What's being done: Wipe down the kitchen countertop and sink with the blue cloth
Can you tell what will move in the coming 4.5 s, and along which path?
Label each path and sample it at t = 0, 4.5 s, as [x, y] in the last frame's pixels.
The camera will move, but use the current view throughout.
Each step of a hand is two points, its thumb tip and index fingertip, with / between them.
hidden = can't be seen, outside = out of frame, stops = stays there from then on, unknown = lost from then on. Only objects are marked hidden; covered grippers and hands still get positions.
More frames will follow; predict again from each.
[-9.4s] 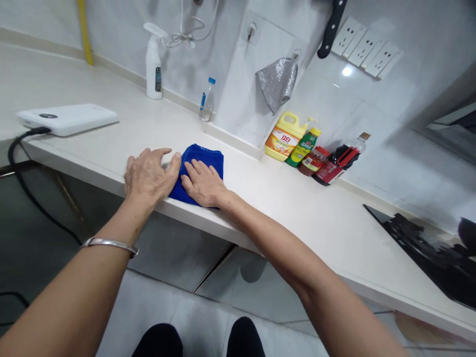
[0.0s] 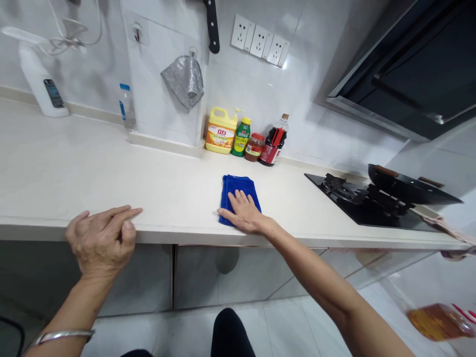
blue cloth: [239, 200] [253, 222]
right hand: [217, 211]/[229, 193] [252, 242]/[254, 218]

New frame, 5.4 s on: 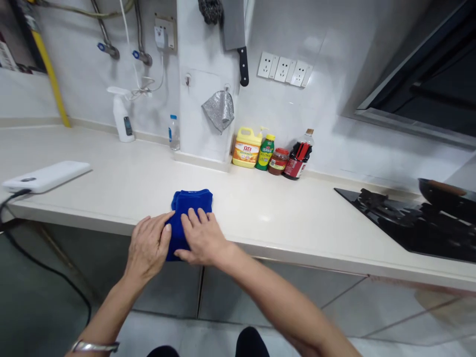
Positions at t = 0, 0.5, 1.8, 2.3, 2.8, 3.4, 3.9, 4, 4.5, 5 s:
blue cloth: [187, 221] [185, 226] [98, 212] [102, 210] [175, 222] [231, 234] [230, 235] [230, 235] [233, 235] [237, 234]
left hand: [169, 228]/[175, 214] [215, 225]/[211, 209] [113, 212]/[124, 200] [132, 212]/[134, 199] [210, 228]/[205, 209] [264, 237]/[257, 221] [174, 192]/[172, 196] [173, 192]/[171, 195] [171, 195]/[174, 195] [170, 196]/[173, 196]
right hand: [176, 248]/[182, 217] [242, 200]/[240, 204] [238, 201]/[238, 203] [238, 200]/[237, 201] [236, 198]/[236, 199] [254, 192]/[251, 195] [252, 192]/[249, 195] [252, 192]/[249, 195] [237, 202]/[235, 202] [230, 212]/[227, 204]

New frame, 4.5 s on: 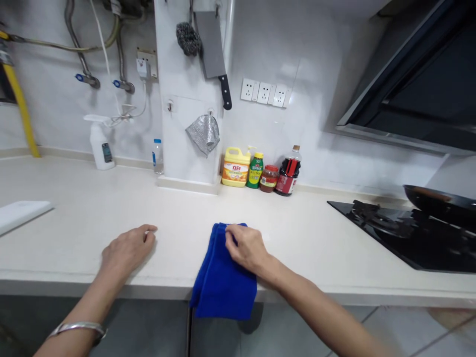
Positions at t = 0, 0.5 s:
right hand: [228, 234]/[225, 234] [220, 246]/[217, 235]

